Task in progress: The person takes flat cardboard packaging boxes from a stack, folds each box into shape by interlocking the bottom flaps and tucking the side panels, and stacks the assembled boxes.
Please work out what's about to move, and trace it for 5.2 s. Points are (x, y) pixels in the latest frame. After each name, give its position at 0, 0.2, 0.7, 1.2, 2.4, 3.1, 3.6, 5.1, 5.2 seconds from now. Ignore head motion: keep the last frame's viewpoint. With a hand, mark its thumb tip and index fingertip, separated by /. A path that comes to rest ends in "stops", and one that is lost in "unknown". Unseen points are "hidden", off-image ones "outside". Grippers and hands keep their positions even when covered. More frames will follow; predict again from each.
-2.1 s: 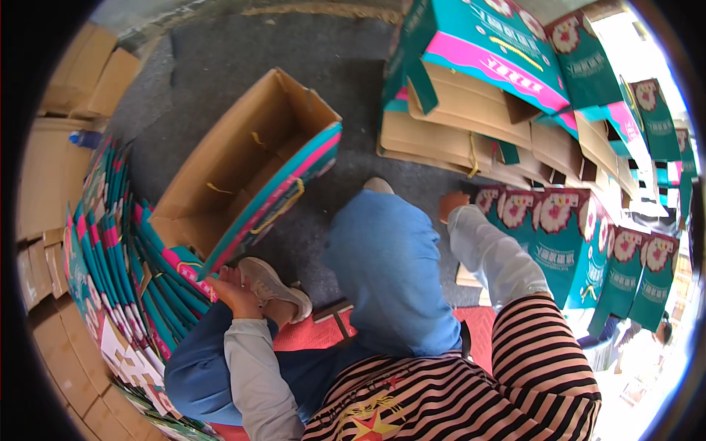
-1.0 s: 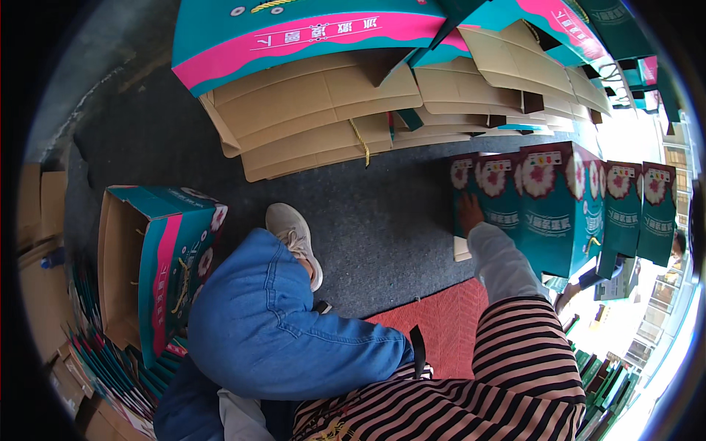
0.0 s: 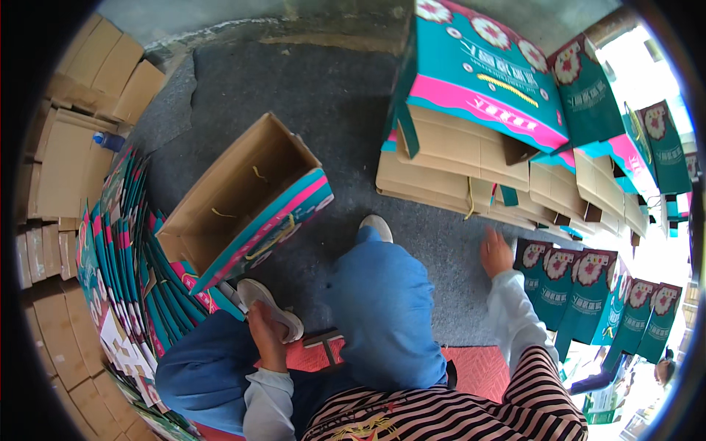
teal and pink cardboard gift box: (248, 204) (248, 204) (248, 204) (248, 204) (248, 204) (248, 204) (248, 204) (301, 234) (298, 235)
stack of assembled teal boxes: (469, 116) (469, 116) (469, 116) (479, 111) (529, 146) (540, 154) stops
left hand: (254, 304)/(262, 299) (271, 298)/(278, 293) (289, 295)/(292, 286) (307, 295)/(310, 289) (312, 291)/(312, 285) (311, 292)/(306, 282) (174, 269)/(161, 264) (243, 266)/(245, 274) (240, 272)/(243, 273)
right hand: (483, 252)/(486, 238) (493, 304)/(497, 302) (380, 143)/(387, 142) (397, 142)/(399, 135) (465, 151)/(468, 147) (489, 172)/(488, 164) (309, 129)/(315, 123) (363, 177)/(352, 173) (362, 177)/(350, 173)

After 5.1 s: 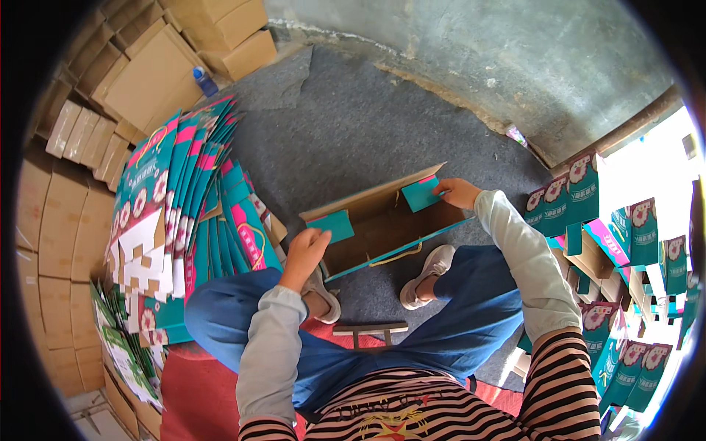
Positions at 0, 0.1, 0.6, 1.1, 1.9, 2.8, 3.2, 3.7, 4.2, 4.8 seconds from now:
left hand: (326, 231)/(320, 240) (319, 236)/(318, 239) (320, 233)/(297, 188) (328, 240)/(325, 215) (335, 243)/(332, 205) (339, 265)/(343, 236) (340, 266)/(342, 240) (340, 265)/(342, 238) (341, 266)/(336, 244) (325, 240)/(312, 231)
right hand: (444, 196)/(434, 191) (443, 196)/(432, 191) (444, 194)/(435, 195) (443, 199)/(442, 197) (424, 211)/(412, 179) (426, 210)/(417, 180) (429, 205)/(421, 176) (433, 213)/(441, 212) (431, 220)/(436, 211) (433, 195)/(440, 172)

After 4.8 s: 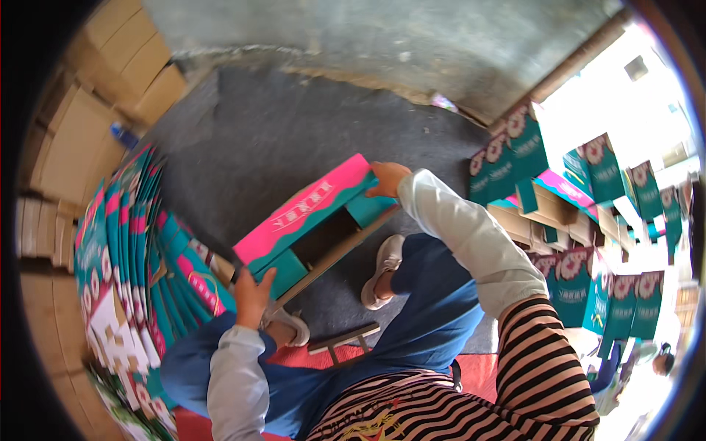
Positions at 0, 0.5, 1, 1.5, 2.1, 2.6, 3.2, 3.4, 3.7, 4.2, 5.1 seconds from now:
teal and pink cardboard gift box: (318, 229) (539, 113) (563, 152) (565, 146) (579, 142) stops
teal and pink cardboard gift box: (97, 281) (97, 281) (97, 281) (97, 281) (95, 284) (94, 286) (89, 367) (96, 368) hidden (190, 247) (193, 270)
left hand: (273, 266)/(259, 260) (483, 134)/(463, 85) (546, 171)/(555, 143) (531, 172)/(537, 136) (133, 301)/(120, 306) (140, 291)/(134, 292) (191, 311)/(185, 310) (211, 321)/(202, 318) (265, 390)/(248, 392) (221, 290)/(202, 274) (173, 168)/(166, 162)
right hand: (371, 191)/(374, 166) (583, 163)/(596, 154) (592, 218)/(599, 216) (608, 228)/(610, 227) (519, 169)/(514, 149) (380, 216)/(361, 206) (261, 261)/(219, 248) (207, 281)/(173, 271) (211, 275)/(186, 256) (358, 176)/(346, 167) (375, 88)/(379, 83)

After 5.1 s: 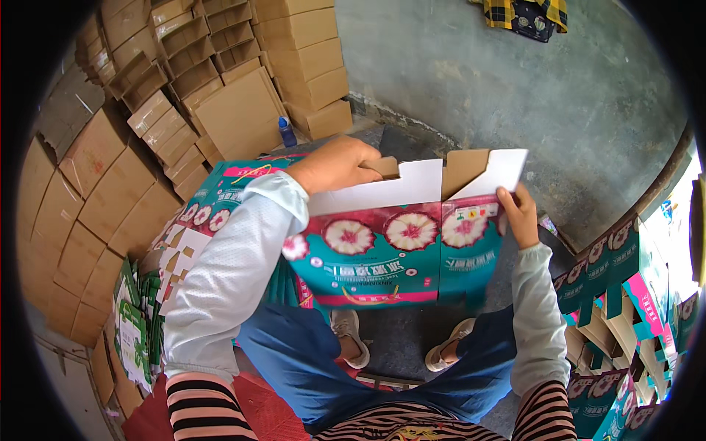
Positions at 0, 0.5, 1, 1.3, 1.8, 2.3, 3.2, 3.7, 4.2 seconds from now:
teal and pink cardboard gift box: (392, 232) (426, 231) (417, 258) (416, 264) (399, 268) (401, 252) (429, 243) (426, 251) (424, 253)
left hand: (378, 179)/(370, 173) (407, 217)/(403, 219) (379, 243)/(378, 248) (393, 232)/(384, 235) (388, 193)/(379, 173) (359, 252)/(356, 225) (406, 251)/(410, 221) (409, 266)/(415, 235) (418, 281)/(412, 257)
right hand: (501, 190)/(503, 188) (437, 233)/(445, 219) (454, 238)/(452, 236) (460, 215)/(467, 176) (422, 244)/(431, 242) (428, 240)/(425, 245) (418, 311)/(424, 299) (421, 306)/(427, 296) (431, 246)/(442, 230)

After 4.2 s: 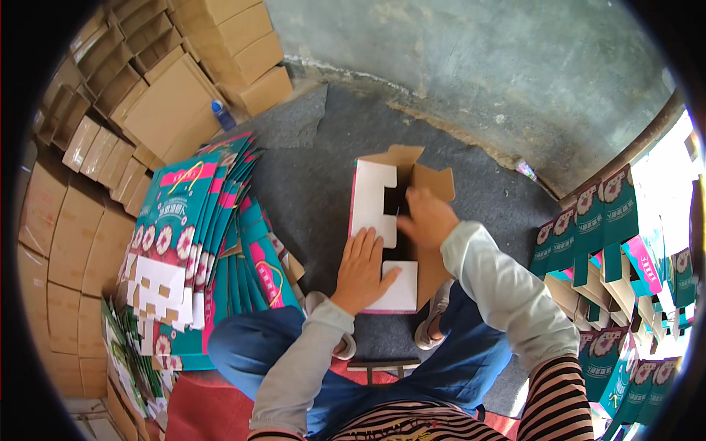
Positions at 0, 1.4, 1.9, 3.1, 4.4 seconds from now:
teal and pink cardboard gift box: (397, 232) (384, 250) (389, 246) (386, 250) (396, 254)
left hand: (396, 264)/(384, 236) (372, 302)/(363, 282) (379, 288)/(361, 260) (301, 266)/(300, 259) (315, 264)/(326, 267)
right hand: (405, 220)/(416, 198) (460, 217)/(458, 217) (429, 260)/(414, 222) (464, 181)/(461, 188) (454, 209)/(443, 222)

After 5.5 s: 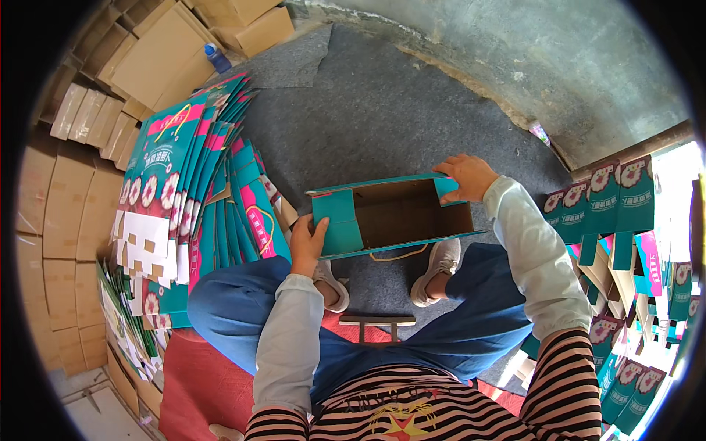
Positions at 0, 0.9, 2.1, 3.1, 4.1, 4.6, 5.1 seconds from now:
left hand: (326, 217)/(315, 215) (333, 220)/(315, 225) (333, 233)/(319, 231) (331, 227)/(315, 231) (325, 226)/(312, 228) (325, 222)/(312, 230) (340, 230)/(330, 226)
right hand: (448, 201)/(436, 163) (415, 215)/(417, 174) (415, 216)/(405, 176) (398, 217)/(396, 169) (392, 214)/(387, 173) stops

